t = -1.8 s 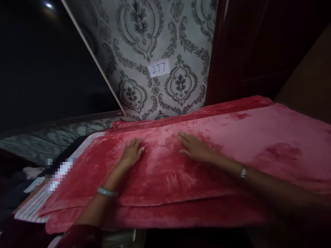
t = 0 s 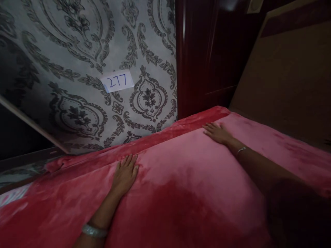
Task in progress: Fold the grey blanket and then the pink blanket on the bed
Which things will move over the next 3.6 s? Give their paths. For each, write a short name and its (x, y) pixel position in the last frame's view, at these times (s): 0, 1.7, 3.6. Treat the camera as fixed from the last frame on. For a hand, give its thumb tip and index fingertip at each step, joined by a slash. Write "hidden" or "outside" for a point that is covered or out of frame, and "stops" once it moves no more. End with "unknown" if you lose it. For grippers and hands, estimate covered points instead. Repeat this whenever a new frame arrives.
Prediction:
pink fleece blanket: (165, 193) (165, 173) (152, 215)
left hand: (136, 166)/(136, 156) (134, 166)/(137, 151) outside
right hand: (204, 132)/(201, 126) (282, 136)/(275, 131) unknown

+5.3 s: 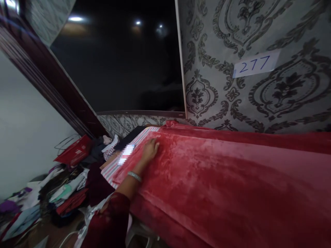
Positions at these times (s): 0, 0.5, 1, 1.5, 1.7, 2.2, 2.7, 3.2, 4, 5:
pink fleece blanket: (238, 189) (237, 193) (248, 205) (273, 206) (285, 209) (302, 212) (279, 205) (275, 204) (294, 213) (293, 206)
left hand: (158, 144)/(158, 139) (153, 131)/(151, 133) (153, 129)/(150, 131) (188, 149)/(187, 141) (187, 148)/(185, 141) (189, 151)/(187, 142) (221, 195)/(220, 177) (220, 203)/(220, 184) outside (247, 242)/(250, 237)

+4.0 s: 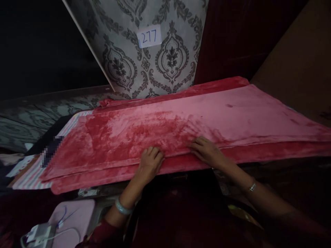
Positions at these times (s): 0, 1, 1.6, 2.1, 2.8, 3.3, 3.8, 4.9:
left hand: (163, 157)/(164, 155) (158, 153)/(160, 151) (156, 155)/(158, 152) (147, 157)/(150, 153) (158, 159)/(164, 148) (135, 120)/(140, 119) (133, 109)/(135, 111) (162, 102)/(161, 104)
right hand: (192, 149)/(187, 148) (195, 146)/(191, 145) (201, 144)/(195, 142) (221, 145)/(214, 140) (176, 142)/(169, 140) (150, 160)/(140, 152) (152, 157)/(139, 148) (151, 153)/(144, 151)

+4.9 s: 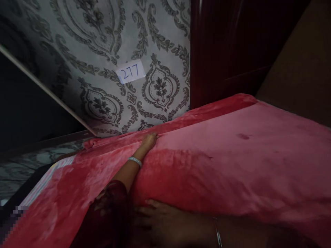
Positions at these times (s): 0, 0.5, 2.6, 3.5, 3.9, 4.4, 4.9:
pink fleece blanket: (173, 179) (172, 176) (197, 159) (180, 177) (170, 184) (154, 186) (138, 188)
left hand: (158, 135)/(158, 137) (175, 129)/(173, 134) (208, 115)/(204, 119) (147, 143)/(147, 144) (123, 152)/(124, 152) (105, 160)/(105, 161) (94, 176)/(89, 169)
right hand: (146, 246)/(134, 241) (178, 243)/(160, 224) (198, 204)/(189, 202) (205, 224)/(183, 205) outside/(121, 242) outside/(117, 243) (151, 241)/(128, 238)

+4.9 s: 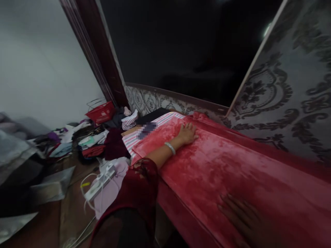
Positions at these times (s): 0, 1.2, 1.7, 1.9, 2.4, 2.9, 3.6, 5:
pink fleece blanket: (246, 186) hidden (274, 208) (277, 213) outside outside outside outside
right hand: (234, 236)/(222, 209) (229, 228)/(216, 203) (228, 230)/(215, 203) (228, 229)/(215, 203) (265, 211)/(247, 179) (252, 168)/(259, 160) (271, 173)/(279, 158) (292, 183)/(293, 165)

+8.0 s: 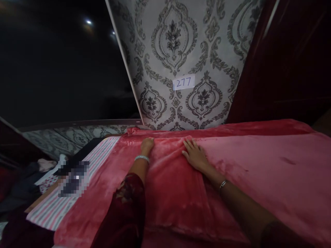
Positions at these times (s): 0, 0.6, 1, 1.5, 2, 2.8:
pink fleece blanket: (220, 183) (219, 182) (219, 180) (219, 182) (225, 182) (233, 184)
right hand: (183, 152)/(184, 143) (182, 154)/(183, 146) (191, 138)/(191, 135) (190, 140)/(190, 143) (191, 146)/(192, 136) (198, 202)/(192, 181)

